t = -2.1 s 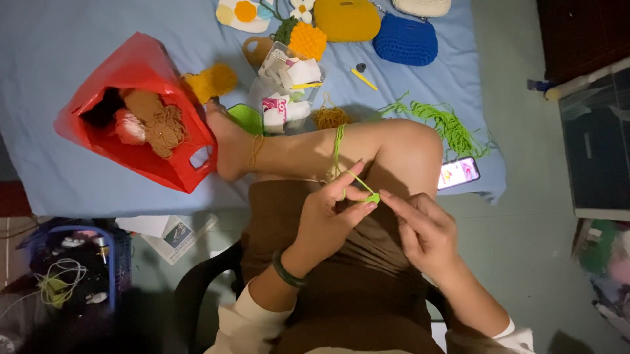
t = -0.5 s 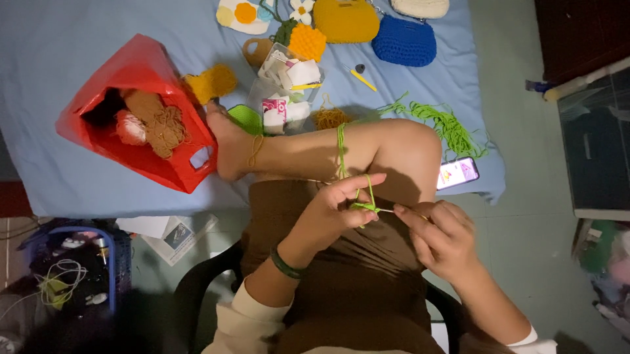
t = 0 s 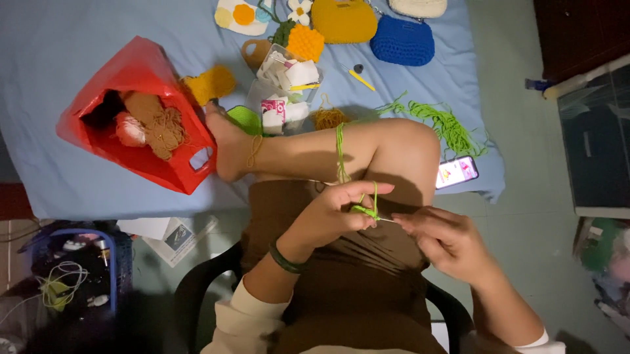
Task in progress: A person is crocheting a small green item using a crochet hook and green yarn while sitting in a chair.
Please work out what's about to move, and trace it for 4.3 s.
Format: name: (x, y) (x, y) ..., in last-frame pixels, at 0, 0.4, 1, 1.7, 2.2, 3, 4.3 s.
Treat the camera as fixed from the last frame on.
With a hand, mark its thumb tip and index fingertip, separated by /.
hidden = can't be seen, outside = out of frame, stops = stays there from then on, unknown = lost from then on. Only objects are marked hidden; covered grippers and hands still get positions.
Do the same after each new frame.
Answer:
small green crochet piece with its yarn: (367, 211) (377, 211) (376, 205) stops
metal crochet hook with yellow handle: (393, 221) (397, 214) (398, 208) (398, 209) (396, 207) hidden (396, 207)
left hand: (370, 223)/(387, 187) (383, 219)/(391, 184) (381, 206)/(389, 179) (384, 206)/(387, 194) (380, 201)/(385, 196) (375, 197)/(381, 176) (371, 204)/(373, 170)
right hand: (416, 223)/(394, 216) (409, 221)/(394, 211) (404, 217)/(389, 203) (415, 217)/(395, 205) (418, 217)/(392, 202) (407, 214)/(388, 196) (422, 219)/(395, 206)

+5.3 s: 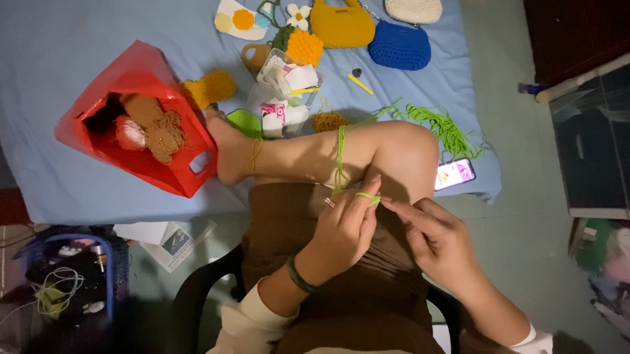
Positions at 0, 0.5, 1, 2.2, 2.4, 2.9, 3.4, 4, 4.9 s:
small green crochet piece with its yarn: (374, 201) (371, 207) (371, 207) (373, 209) (374, 211) (375, 213) (377, 214) (376, 215) (370, 207)
left hand: (374, 204)/(380, 185) (373, 212)/(365, 171) (370, 211)/(364, 173) (373, 214)/(366, 181) (376, 217)/(365, 180) (377, 218)/(366, 185) (376, 220)/(367, 187) (373, 220)/(375, 212) (367, 205)/(373, 198)
right hand: (411, 218)/(388, 202) (410, 219)/(386, 206) (418, 217)/(386, 207) (409, 224)/(386, 209) (412, 226)/(388, 209) (415, 225)/(387, 211) (412, 231)/(388, 211) (416, 227)/(387, 212) (407, 222)/(384, 207)

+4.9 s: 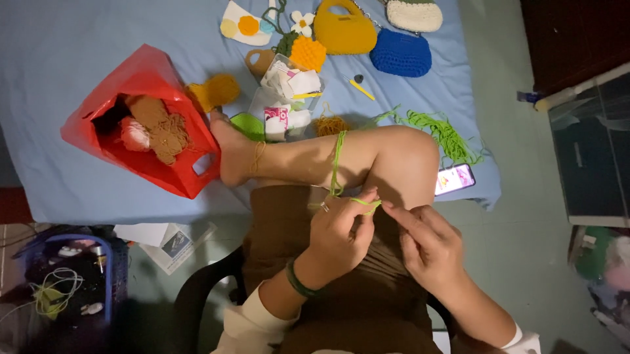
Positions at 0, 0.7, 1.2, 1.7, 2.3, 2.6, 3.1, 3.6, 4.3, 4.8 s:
metal crochet hook with yellow handle: hidden hidden (391, 206) (394, 209) (398, 211) (399, 212) (398, 210) (399, 224) (402, 208) (398, 216)
left hand: (370, 203)/(377, 196) (368, 198)/(372, 194) (381, 217)/(363, 173) (375, 211)/(366, 168) (376, 209)/(371, 174) (382, 211)/(376, 172) (377, 220)/(381, 179) (376, 227)/(392, 191) (387, 218)/(384, 180) (382, 213)/(386, 178)
right hand: (410, 221)/(387, 206) (403, 214)/(385, 200) (394, 210)/(385, 202) (418, 219)/(390, 205) (404, 218)/(391, 202) (406, 219)/(397, 205) (414, 219)/(403, 210) (413, 227)/(401, 220) (408, 215)/(396, 200) (405, 221)/(393, 211)

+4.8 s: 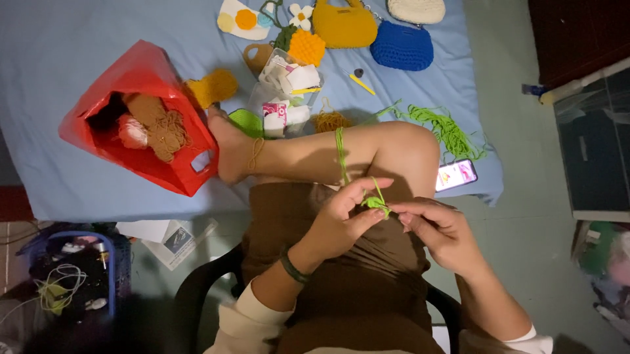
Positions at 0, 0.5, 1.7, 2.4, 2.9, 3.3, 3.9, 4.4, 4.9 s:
small green crochet piece with its yarn: (377, 205) (373, 207) (372, 208) (366, 204) (361, 195) (364, 196) (359, 198) (362, 196) (364, 203)
metal crochet hook with yellow handle: (399, 213) (396, 212) (392, 211) hidden hidden hidden (394, 204) (389, 205) (389, 209)
left hand: (383, 211)/(386, 175) (379, 214)/(384, 182) (368, 208)/(375, 185) (370, 204)/(375, 188) (361, 195)/(361, 184) (368, 198)/(363, 188) (363, 207)/(358, 172) (369, 204)/(372, 173) (373, 212)/(377, 181)
right hand: (406, 218)/(393, 209) (403, 216)/(392, 207) (421, 217)/(390, 210) (410, 221)/(386, 208) (397, 217)/(376, 201) (386, 207)/(376, 209) (407, 210)/(380, 200) (403, 213)/(382, 199) (399, 213)/(378, 200)

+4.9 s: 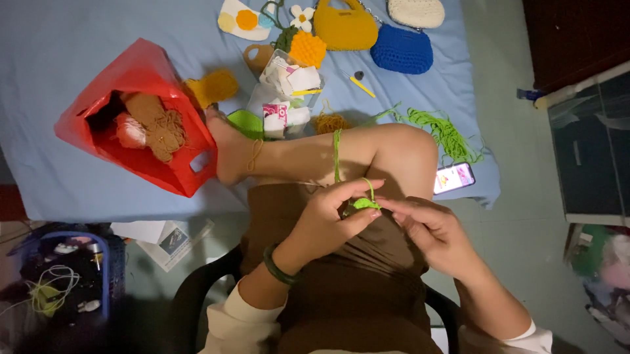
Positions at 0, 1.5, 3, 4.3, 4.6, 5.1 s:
small green crochet piece with its yarn: (366, 205) (371, 204) (375, 218) stops
left hand: (375, 214)/(379, 182) (371, 216)/(385, 189) (372, 218)/(380, 202) (367, 211)/(379, 188) stops
right hand: (401, 214)/(379, 201) (411, 220)/(398, 213) (413, 221)/(391, 213) (416, 218)/(393, 206) (415, 219)/(394, 208) (416, 223)/(389, 213)

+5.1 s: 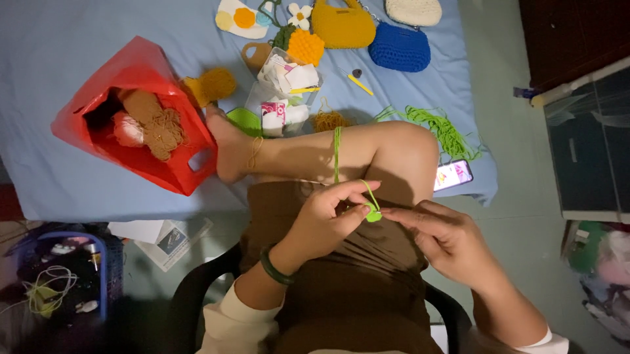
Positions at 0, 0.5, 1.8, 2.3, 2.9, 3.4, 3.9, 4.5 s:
small green crochet piece with its yarn: (373, 213) (374, 201) (367, 200) (367, 203) (368, 209) (374, 207) (367, 192) (371, 197)
metal crochet hook with yellow handle: (391, 211) hidden (390, 206) (392, 212) (390, 217) (395, 212) (388, 197) hidden
left hand: (367, 210)/(377, 185) (370, 203)/(380, 181) (372, 205)/(371, 174) (375, 216)/(374, 169) (364, 224)/(387, 190) (374, 221)/(390, 182) (367, 214)/(372, 176) (373, 208)/(375, 179)
right hand: (414, 221)/(387, 211) (413, 220)/(389, 207) (415, 217)/(388, 205) (402, 216)/(391, 198) (415, 221)/(391, 215) (408, 218)/(391, 205) (396, 200)/(379, 188) (380, 203)/(379, 206)

